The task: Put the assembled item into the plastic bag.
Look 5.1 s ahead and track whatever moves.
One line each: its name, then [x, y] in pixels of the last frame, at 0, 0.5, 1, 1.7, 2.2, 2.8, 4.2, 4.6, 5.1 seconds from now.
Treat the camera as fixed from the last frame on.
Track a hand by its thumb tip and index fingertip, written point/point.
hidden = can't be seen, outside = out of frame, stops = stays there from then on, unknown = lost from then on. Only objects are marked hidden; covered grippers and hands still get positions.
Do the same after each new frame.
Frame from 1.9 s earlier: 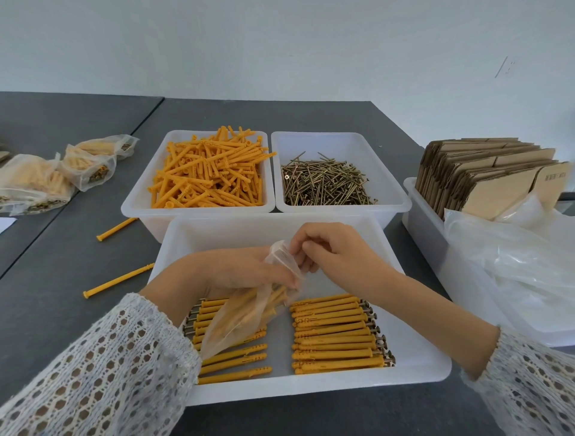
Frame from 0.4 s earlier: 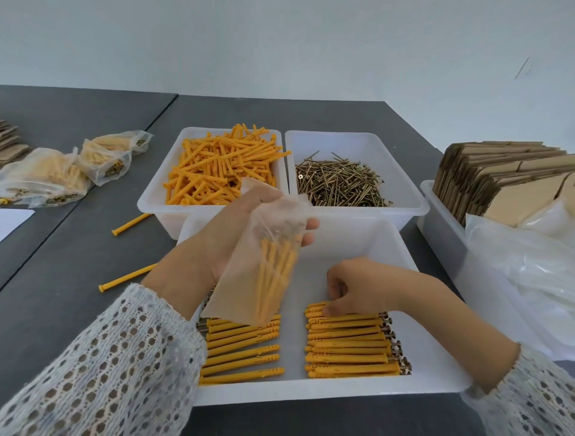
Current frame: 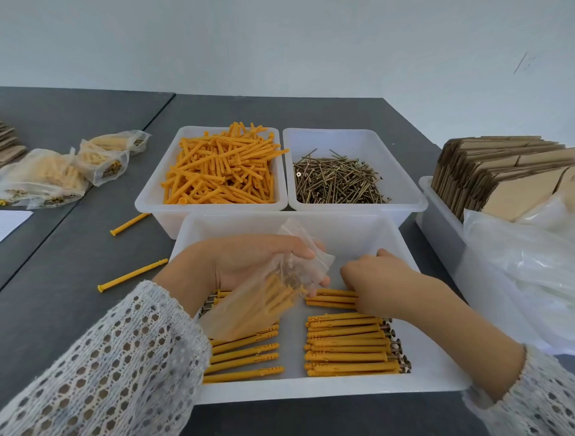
bunch of yellow anchors with screws: [337, 298] [337, 286] [341, 261] hidden hidden hidden hidden hidden hidden
bunch of yellow anchors with screws: hidden [341, 304] [341, 304] [341, 304] [338, 300] [351, 214] hidden hidden hidden
bunch of yellow anchors with screws: hidden hidden hidden [339, 315] [339, 315] [339, 315] [339, 312] [335, 284] [350, 215]
left hand: [315, 259]/[329, 256] [316, 264]/[323, 272] [318, 274]/[324, 278] [308, 253]/[330, 249] [308, 251]/[327, 251] [309, 250]/[327, 248] [314, 267]/[322, 242] [310, 259]/[322, 240] [313, 264]/[325, 244]
right hand: [358, 286]/[357, 290] [357, 284]/[353, 290] [370, 250]/[368, 267] [350, 218]/[331, 230] [346, 296]/[355, 301] [380, 202]/[374, 219] [351, 312]/[355, 311] [351, 287]/[353, 296] [382, 191]/[377, 215]

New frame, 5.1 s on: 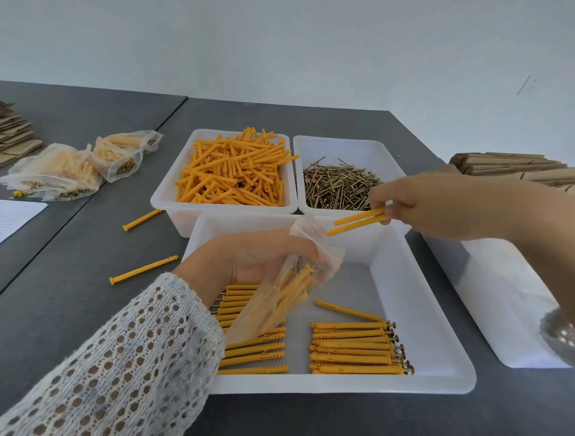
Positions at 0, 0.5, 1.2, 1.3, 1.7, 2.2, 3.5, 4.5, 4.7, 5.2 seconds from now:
bunch of yellow anchors with screws: [361, 220] [325, 242] hidden hidden hidden hidden hidden hidden hidden hidden
bunch of yellow anchors with screws: [351, 316] [351, 316] [346, 317] [344, 322] [341, 319] [357, 242] hidden hidden hidden hidden
bunch of yellow anchors with screws: hidden hidden hidden hidden [350, 329] [350, 329] [350, 329] [360, 267] [368, 212] [320, 231]
left hand: [325, 266]/[335, 248] [325, 270]/[343, 265] [321, 262]/[331, 248] [321, 262]/[331, 249] [323, 265]/[333, 249] [323, 264]/[335, 250] [319, 260]/[330, 233] [323, 264]/[333, 236] [320, 260]/[332, 234] [323, 263]/[339, 246]
right hand: [392, 199]/[386, 222] [320, 238]/[309, 250] [345, 330]/[345, 311] [345, 329]/[345, 308] [345, 322]/[356, 324] [365, 247]/[375, 255] [351, 321]/[358, 319] [384, 258]/[381, 274] [390, 193]/[393, 211] [320, 217]/[321, 230]

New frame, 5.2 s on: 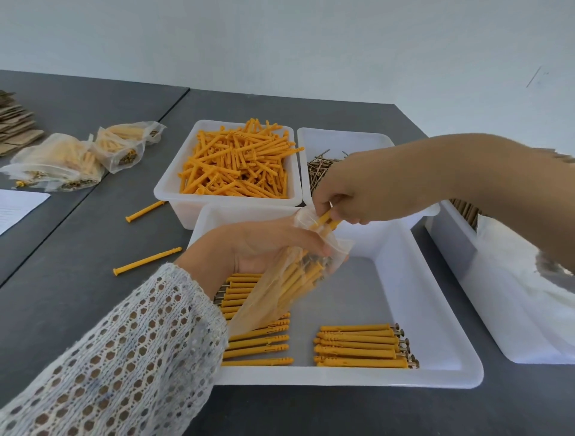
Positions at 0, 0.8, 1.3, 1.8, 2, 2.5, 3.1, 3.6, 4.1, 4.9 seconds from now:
translucent plastic zip bag: [290, 274] [291, 268] [315, 271] [355, 236] [356, 229] [353, 229] [345, 228] stops
left hand: [329, 256]/[345, 238] [328, 243]/[340, 221] [350, 209]/[377, 228] [353, 219]/[358, 210] [336, 199]/[335, 197] [328, 187]/[325, 198] [318, 185]/[319, 188] [316, 183]/[318, 190] [319, 184]/[321, 189] [334, 190]/[338, 186]
right hand: [327, 209]/[328, 223] [342, 195]/[328, 208] [353, 220]/[355, 225] [384, 223]/[394, 225] [391, 206]/[397, 207] [389, 191]/[388, 185] [384, 191]/[380, 196] [368, 193]/[370, 199] [362, 194]/[362, 194] [338, 190]/[340, 193]

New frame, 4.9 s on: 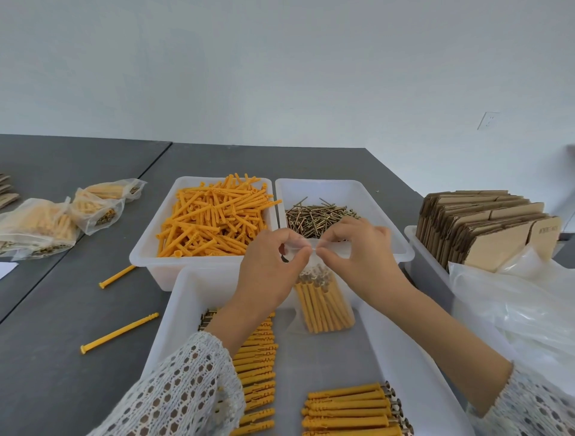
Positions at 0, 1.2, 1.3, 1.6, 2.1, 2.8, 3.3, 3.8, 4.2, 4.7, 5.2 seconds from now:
translucent plastic zip bag: [321, 289] [316, 280] [305, 274] [307, 274] [327, 211] [314, 235] stops
translucent plastic zip bag: hidden hidden hidden hidden hidden hidden [497, 297] [506, 305] [521, 263] [561, 283] outside
left hand: [310, 246]/[313, 243] [292, 238]/[291, 245] [287, 226]/[286, 239] [270, 217]/[291, 222] [263, 219]/[267, 220] [267, 221]/[272, 221] [287, 231]/[296, 233] [323, 243]/[328, 244] [346, 280]/[362, 283] [272, 321]/[304, 312] [354, 336]/[373, 344]
right hand: [314, 246]/[316, 249] [343, 244]/[374, 256] [341, 244]/[368, 255] [296, 271]/[330, 228] [327, 190]/[339, 194] [372, 198]/[360, 195] [491, 356]/[485, 276] [516, 357]/[504, 279] outside/[533, 258] outside outside/[381, 426]

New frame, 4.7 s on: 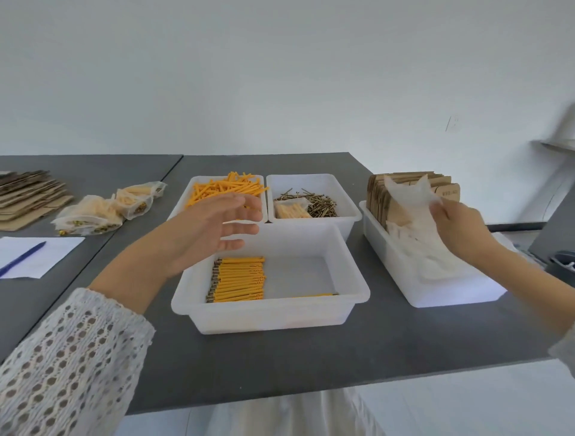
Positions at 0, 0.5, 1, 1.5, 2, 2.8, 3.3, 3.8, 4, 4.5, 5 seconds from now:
translucent plastic zip bag: [418, 209] [295, 269] [260, 246] [252, 222] [255, 221] [270, 267] [272, 261] [275, 243] [266, 247] [255, 258] [253, 258]
bunch of yellow anchors with screws: [310, 297] [310, 297] [310, 297] [310, 297] [310, 297] [312, 301] [304, 293] [310, 222] [290, 228] [269, 258] [265, 259]
left hand: [246, 199]/[262, 205] [282, 210]/[301, 229] [273, 216]/[257, 231] [266, 188]/[239, 203] [292, 242]/[278, 198] [274, 281]/[275, 252] [275, 271]/[274, 248] [282, 251]/[282, 231] [286, 242]/[289, 232] [279, 238]/[283, 254] [274, 238]/[277, 255]
right hand: [437, 201]/[440, 224] [336, 243]/[291, 241] [286, 227]/[283, 216] [277, 199]/[280, 200] [287, 224]/[288, 223] [322, 292]/[318, 298] [307, 292]/[314, 298] [330, 208]/[325, 218] [300, 220]/[294, 226] [309, 242]/[302, 249] [307, 305]/[309, 295]

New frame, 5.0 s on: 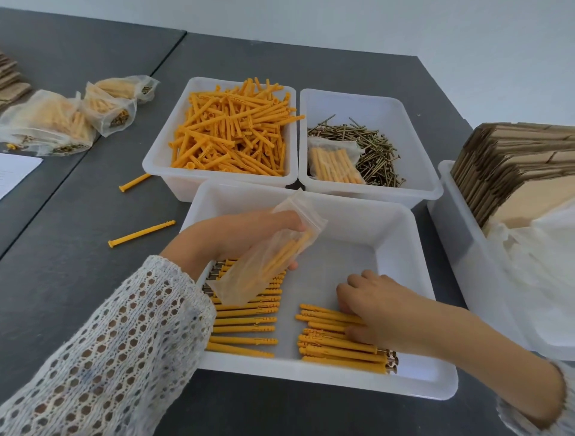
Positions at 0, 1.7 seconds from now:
translucent plastic zip bag: [270, 252] [244, 233]
bunch of yellow anchors with screws: [287, 253] [257, 251]
bunch of yellow anchors with screws: [335, 315] [316, 213]
left hand: [305, 227]/[305, 244] [280, 210]/[289, 232]
right hand: [337, 320]/[342, 306] [328, 223]/[325, 237]

